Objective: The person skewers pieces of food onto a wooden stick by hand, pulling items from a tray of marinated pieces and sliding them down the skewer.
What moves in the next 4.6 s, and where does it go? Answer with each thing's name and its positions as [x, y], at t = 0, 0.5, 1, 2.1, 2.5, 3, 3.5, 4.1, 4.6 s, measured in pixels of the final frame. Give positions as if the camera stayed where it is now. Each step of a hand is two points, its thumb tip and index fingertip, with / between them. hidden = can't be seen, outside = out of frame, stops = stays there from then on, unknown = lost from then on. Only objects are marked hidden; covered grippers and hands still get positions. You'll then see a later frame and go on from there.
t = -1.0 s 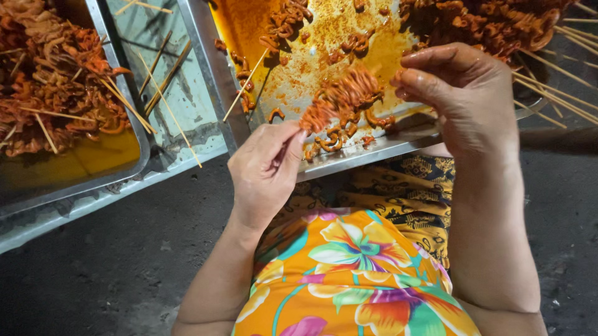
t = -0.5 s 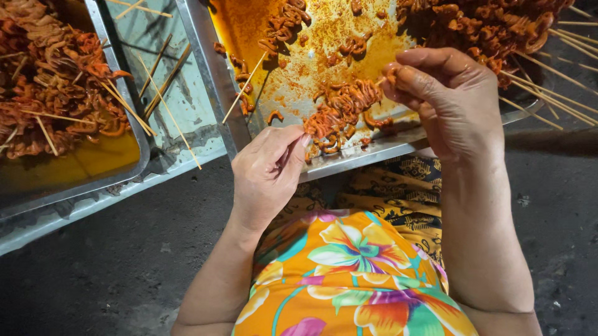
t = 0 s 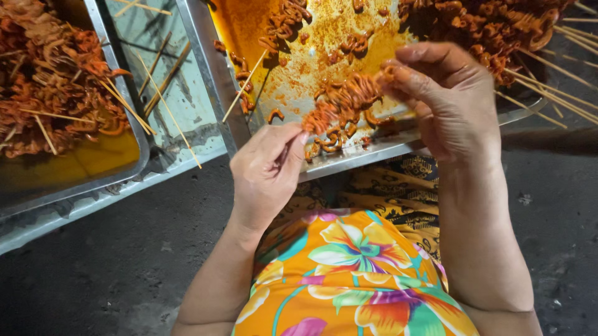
wooden skewer loaded with marinated meat: [342, 103] [333, 96] [335, 99] [341, 106] [342, 108] [341, 111] [338, 106] [324, 93] [325, 94]
curled marinated meat piece: [374, 119] [370, 118] [389, 85] [385, 81] [383, 86] [377, 88] [378, 89] hidden hidden
left hand: [305, 135]/[301, 132] [298, 130]/[293, 125] [298, 132]/[293, 125] [304, 136]/[298, 133] [305, 140]/[301, 136] [308, 138]/[300, 137] [303, 137]/[297, 134] [293, 131]/[285, 126] [294, 132]/[286, 127]
right hand: [404, 68]/[412, 52] [367, 125]/[385, 113] [405, 91]/[405, 80] [402, 80]/[402, 67] [404, 81]/[402, 69] [389, 88]/[388, 74] [397, 92]/[390, 80] [379, 104]/[383, 93] [393, 101]/[392, 89]

